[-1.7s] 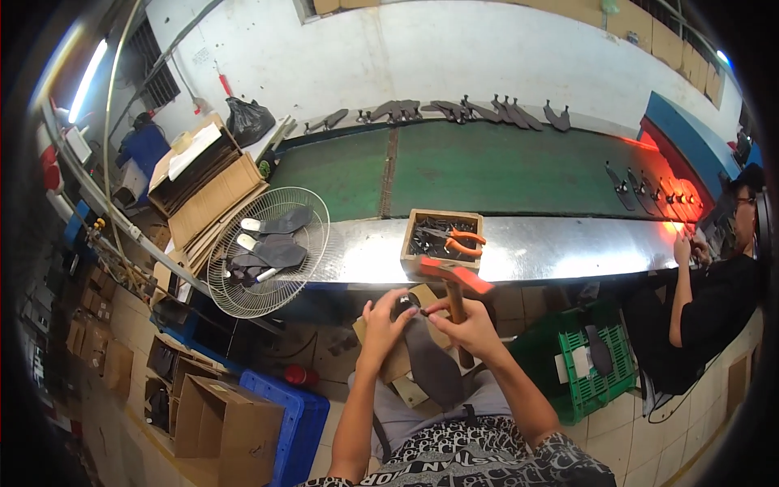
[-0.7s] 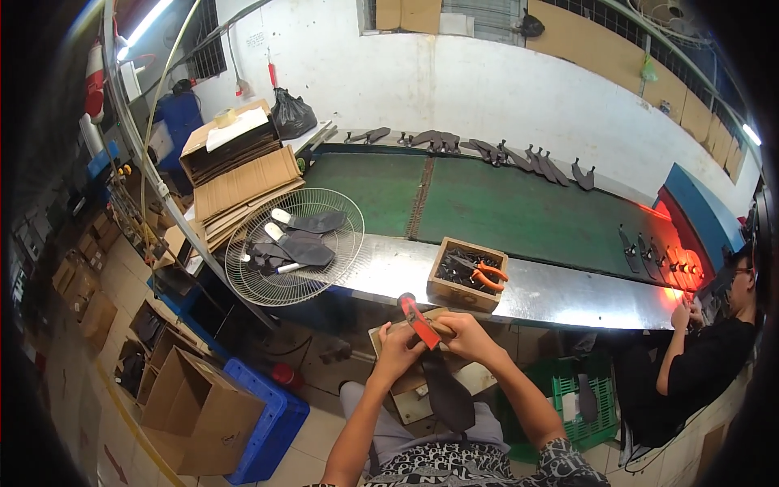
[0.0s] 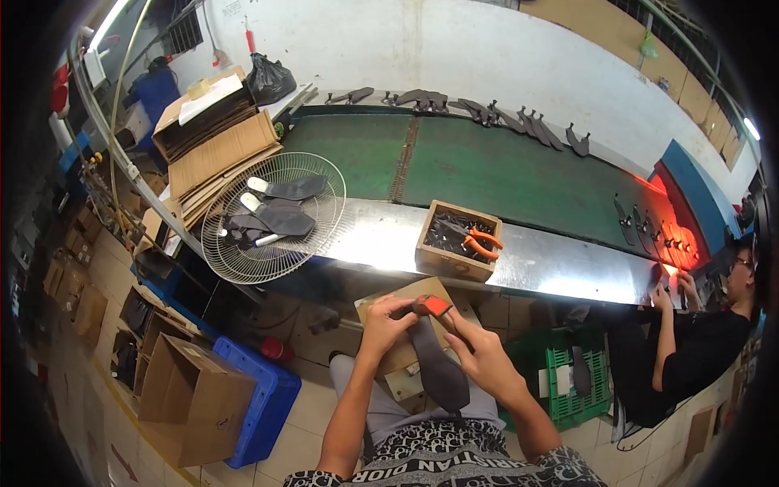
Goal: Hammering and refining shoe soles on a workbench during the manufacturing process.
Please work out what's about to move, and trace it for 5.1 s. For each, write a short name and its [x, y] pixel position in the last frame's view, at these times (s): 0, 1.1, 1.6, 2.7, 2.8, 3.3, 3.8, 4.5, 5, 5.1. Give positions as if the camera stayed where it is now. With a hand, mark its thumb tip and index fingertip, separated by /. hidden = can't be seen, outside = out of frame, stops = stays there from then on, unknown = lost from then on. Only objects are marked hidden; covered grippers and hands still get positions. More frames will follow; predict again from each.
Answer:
red-headed hammer with wooden handle: [448, 324] [474, 323] [423, 337] [430, 343] stops
dark gray heeled shoe sole: [437, 365] [438, 367] [436, 444] [441, 486] [443, 486] outside outside [437, 465] [390, 423] [390, 422]
small black heel tip: hidden hidden [439, 395] [492, 452] [493, 451] [497, 457] [499, 460] [467, 410] hidden hidden
left hand: [417, 315]/[416, 302] [423, 325]/[417, 304] [443, 410]/[450, 411] [483, 471]/[483, 467] [485, 470]/[483, 467] [484, 478]/[477, 477] [485, 479]/[470, 478] [454, 438]/[445, 442] [394, 387]/[401, 393] [391, 380]/[399, 386]
right hand: [452, 340]/[452, 312] [465, 336]/[465, 314] [438, 349]/[428, 330] [499, 456]/[479, 446] [500, 457]/[481, 445] [503, 463]/[488, 450] [504, 467]/[485, 453] [484, 392]/[465, 404] [521, 369]/[512, 364] [521, 356]/[513, 350]

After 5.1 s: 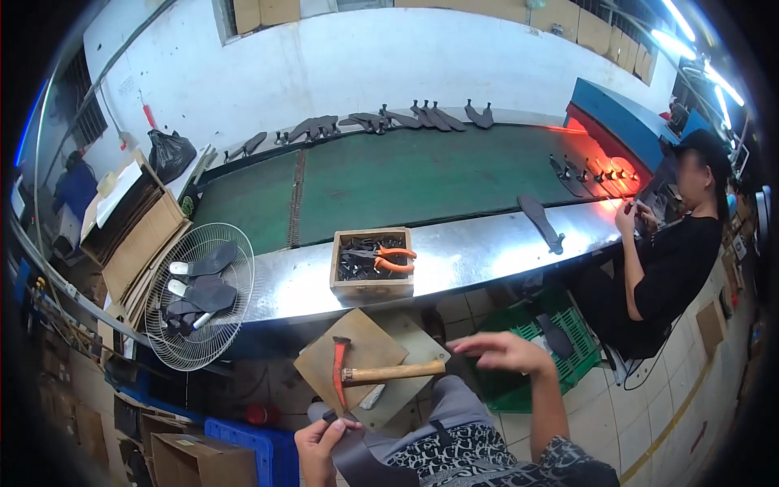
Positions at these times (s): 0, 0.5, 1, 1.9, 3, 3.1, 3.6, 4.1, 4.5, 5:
red-headed hammer with wooden handle: [376, 373] [376, 373] [376, 373] [376, 373] [378, 352] [396, 328] [401, 351] [453, 358] [471, 360] [494, 398]
dark gray heeled shoe sole: [358, 460] [375, 443] [391, 439] [418, 468] [372, 425] [382, 401] [395, 378] [399, 378] [396, 384] [189, 304]
orange-handled pliers: [385, 257] [379, 256] [426, 262] [449, 397] [458, 248] stops
left hand: [341, 423]/[354, 424] [360, 409]/[370, 410] [378, 399]/[384, 402] [408, 424]/[415, 427] [323, 390]/[328, 379] [328, 366]/[329, 356] [357, 365]/[342, 342] [359, 368]/[343, 342] [350, 368]/[345, 352] [134, 307]/[121, 305]
right hand: [468, 356]/[460, 352] [378, 264]/[383, 253] [441, 255]/[428, 271] [473, 411]/[463, 404] [405, 366]/[413, 353] [410, 354]/[418, 349] [418, 383]/[414, 372] [416, 388]/[416, 376] [474, 389]/[479, 393] [497, 418]/[498, 429]

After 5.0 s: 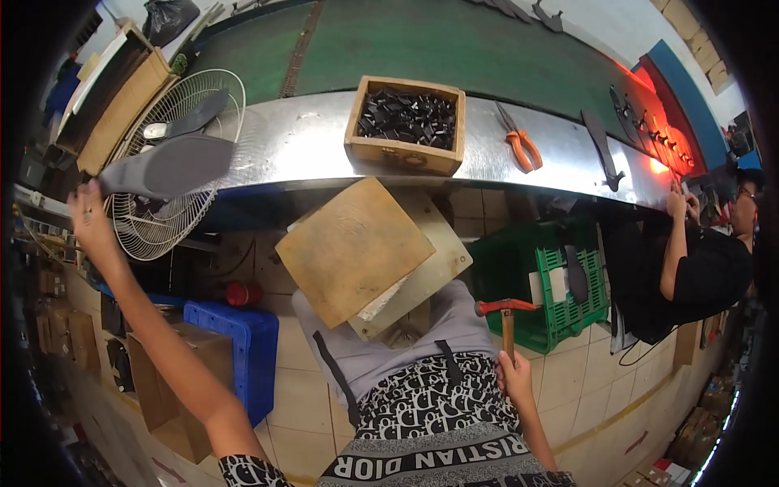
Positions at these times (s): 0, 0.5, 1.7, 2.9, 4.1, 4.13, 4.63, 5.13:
red-headed hammer with wooden handle: [508, 329] [502, 327] [502, 330] [499, 334] [476, 182] [480, 180] [518, 313] [496, 313]
dark gray heeled shoe sole: [170, 168] [184, 159] stops
wooden box of black heel tips: [407, 124] [412, 128] [417, 107] stops
left hand: [97, 184]/[86, 186] [394, 161]/[392, 138] [378, 169]/[385, 149] [426, 181]/[427, 137] [426, 167]/[416, 161] [426, 167]/[416, 161] [428, 172]/[421, 156] [603, 196]/[600, 167]
right hand: [502, 352]/[499, 364] [498, 351]/[495, 364] [496, 353]/[492, 368] [493, 351]/[490, 365] [464, 206]/[465, 216] [465, 206]/[467, 216] [484, 310]/[487, 322] [485, 302]/[490, 318]

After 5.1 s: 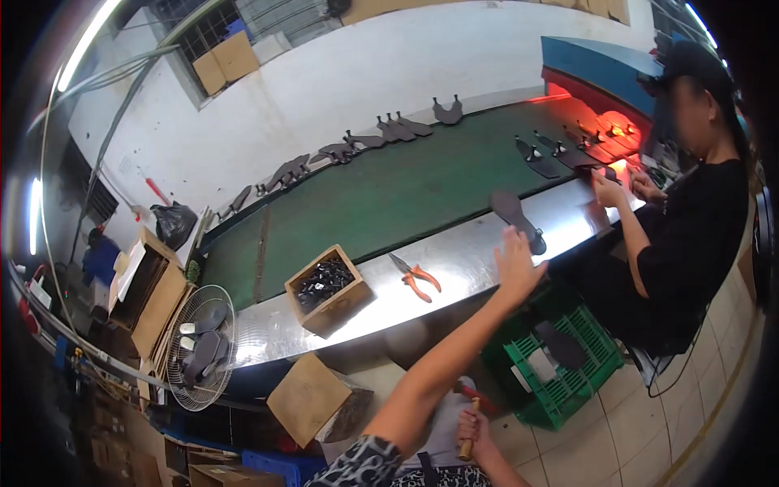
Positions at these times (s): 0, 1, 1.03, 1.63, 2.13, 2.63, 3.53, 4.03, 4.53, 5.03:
red-headed hammer with wooden handle: [471, 416] [488, 412] [481, 415] [436, 366] [456, 373] [457, 368] [360, 399] [376, 386] [321, 374] [318, 364]
dark gray heeled shoe sole: [516, 219] [340, 402] [337, 401] [339, 402] [339, 418] [339, 418] [339, 418] [343, 420] [337, 428] [352, 424]
small black heel tip: hidden hidden hidden hidden hidden hidden [315, 414] [350, 409] [306, 396] [310, 385]
left hand: [538, 260]/[521, 236] [297, 354]/[293, 346] [297, 357]/[292, 350] [309, 360]/[279, 352] [289, 344]/[285, 338] [319, 280]/[316, 279] [307, 423]/[305, 412] [307, 379]/[299, 373] [307, 400]/[300, 391] [321, 393]/[305, 379]
right hand: [469, 409]/[478, 420] [466, 419]/[471, 432] [459, 420]/[465, 433] [413, 371]/[421, 387] [433, 373]/[438, 389] [434, 375]/[441, 387] [321, 424]/[317, 409] [355, 414]/[357, 404] [317, 401]/[305, 364] [313, 385]/[313, 374]

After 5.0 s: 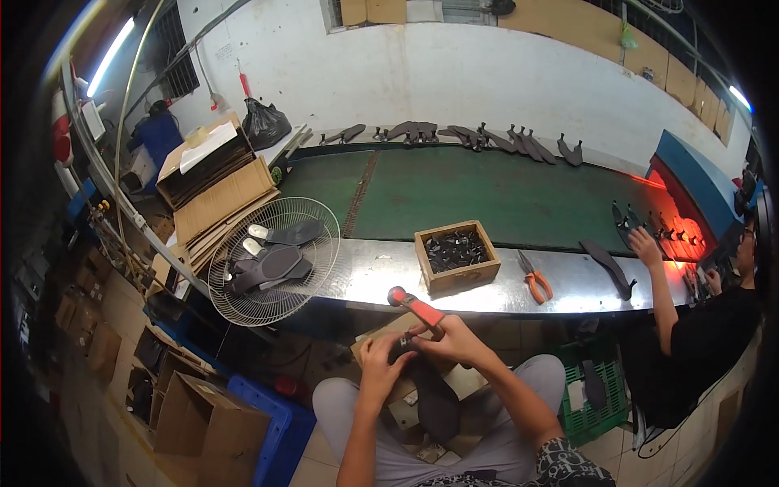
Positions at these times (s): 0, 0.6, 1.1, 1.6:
red-headed hammer with wooden handle: [428, 324] [410, 335] [414, 340] [433, 347]
right hand: [415, 343]/[415, 332] [416, 346]/[410, 336] [415, 355]/[409, 337] [439, 365]/[436, 347]

